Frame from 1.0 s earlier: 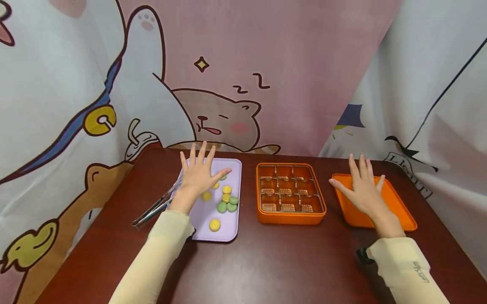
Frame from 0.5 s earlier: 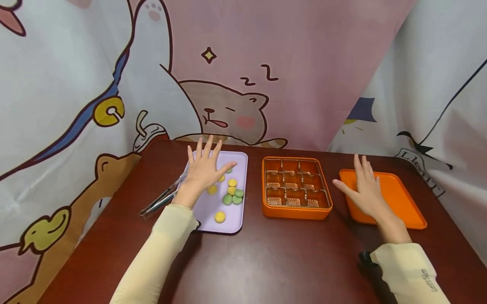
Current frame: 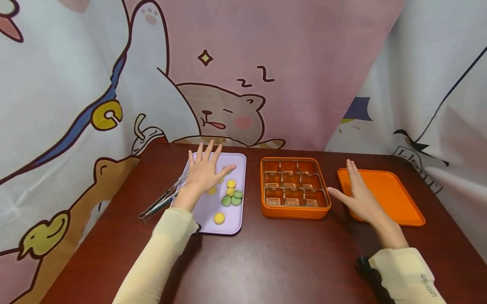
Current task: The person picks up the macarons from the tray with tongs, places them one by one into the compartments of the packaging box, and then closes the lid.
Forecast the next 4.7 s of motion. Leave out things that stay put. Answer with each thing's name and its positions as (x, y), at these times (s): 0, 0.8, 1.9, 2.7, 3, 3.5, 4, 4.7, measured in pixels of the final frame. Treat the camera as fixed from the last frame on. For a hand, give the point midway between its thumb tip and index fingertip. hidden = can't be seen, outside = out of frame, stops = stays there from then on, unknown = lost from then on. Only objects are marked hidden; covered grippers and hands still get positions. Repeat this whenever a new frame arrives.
metal tongs: (166, 199) (166, 199) (166, 199) (178, 186) (177, 186) (178, 186) (176, 182) (177, 191)
right hand: (346, 174) (326, 189) (322, 191) stops

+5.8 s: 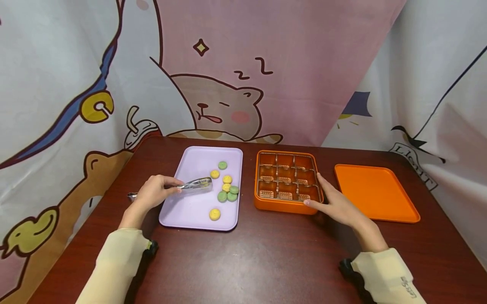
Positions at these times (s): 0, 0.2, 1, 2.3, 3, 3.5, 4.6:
metal tongs: (177, 188) (180, 184) (199, 176) (260, 177) (273, 184) (276, 186) (230, 174)
yellow macaron: (206, 184) (209, 180) (229, 173) (292, 177) hidden hidden (304, 198)
left hand: (186, 188) (189, 185) (210, 176) (270, 178) (285, 184) (288, 186) (243, 176)

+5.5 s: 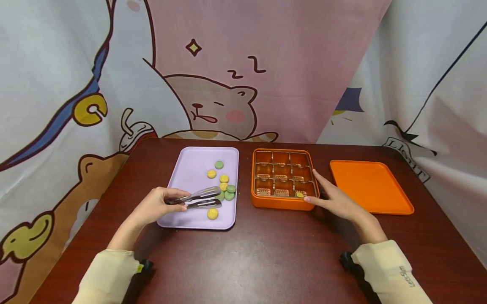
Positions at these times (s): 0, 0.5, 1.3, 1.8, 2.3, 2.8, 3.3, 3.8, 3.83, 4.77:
metal tongs: (183, 201) (178, 210) (177, 208) (183, 199) (194, 187) (209, 179) (223, 176) (236, 176) (236, 176) (252, 181)
yellow macaron: (212, 214) (212, 214) (212, 210) (216, 196) (227, 184) (242, 177) (256, 173) (268, 173) (268, 173) (283, 181)
left hand: (193, 204) (190, 212) (187, 210) (193, 200) (205, 189) (220, 181) (234, 177) (246, 176) (247, 176) (262, 182)

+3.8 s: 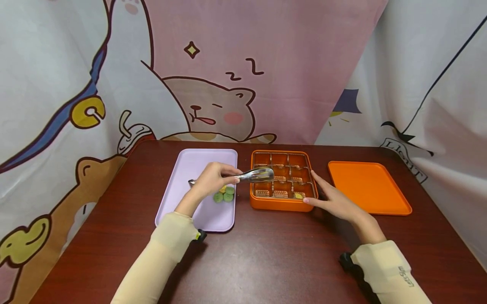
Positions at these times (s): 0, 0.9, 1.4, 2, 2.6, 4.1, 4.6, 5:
metal tongs: (235, 177) (250, 182) (248, 179) (237, 174) (211, 174) (184, 198) stops
yellow macaron: (267, 175) (281, 182) (280, 194) stops
left hand: (246, 178) (261, 183) (259, 180) (248, 174) (223, 175) (195, 199) stops

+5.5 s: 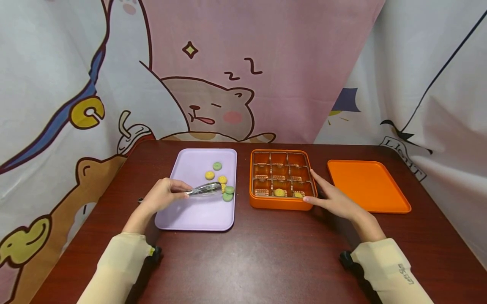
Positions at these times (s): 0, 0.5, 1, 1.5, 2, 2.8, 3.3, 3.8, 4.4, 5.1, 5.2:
metal tongs: (185, 193) (191, 187) (198, 183) (206, 181) (217, 180) (227, 178) (194, 170) (182, 177) (183, 183) stops
green macaron: (216, 188) (222, 182) (229, 178) (237, 176) (248, 175) (260, 193) stops
left hand: (195, 194) (201, 188) (208, 184) (216, 182) (228, 181) (238, 179) (206, 170) (191, 175) (192, 182) stops

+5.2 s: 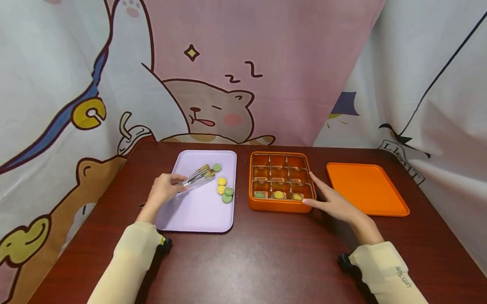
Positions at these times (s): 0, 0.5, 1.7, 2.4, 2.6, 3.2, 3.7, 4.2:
metal tongs: (183, 184) (183, 182) (194, 176) (205, 175) (209, 175) (219, 176) (227, 177) (229, 175)
yellow macaron: (209, 174) (210, 170) (221, 163) (232, 163) (237, 163) (247, 163) (256, 166) (259, 167)
left hand: (191, 184) (191, 181) (202, 176) (215, 175) (218, 175) (229, 175) (238, 175) (241, 174)

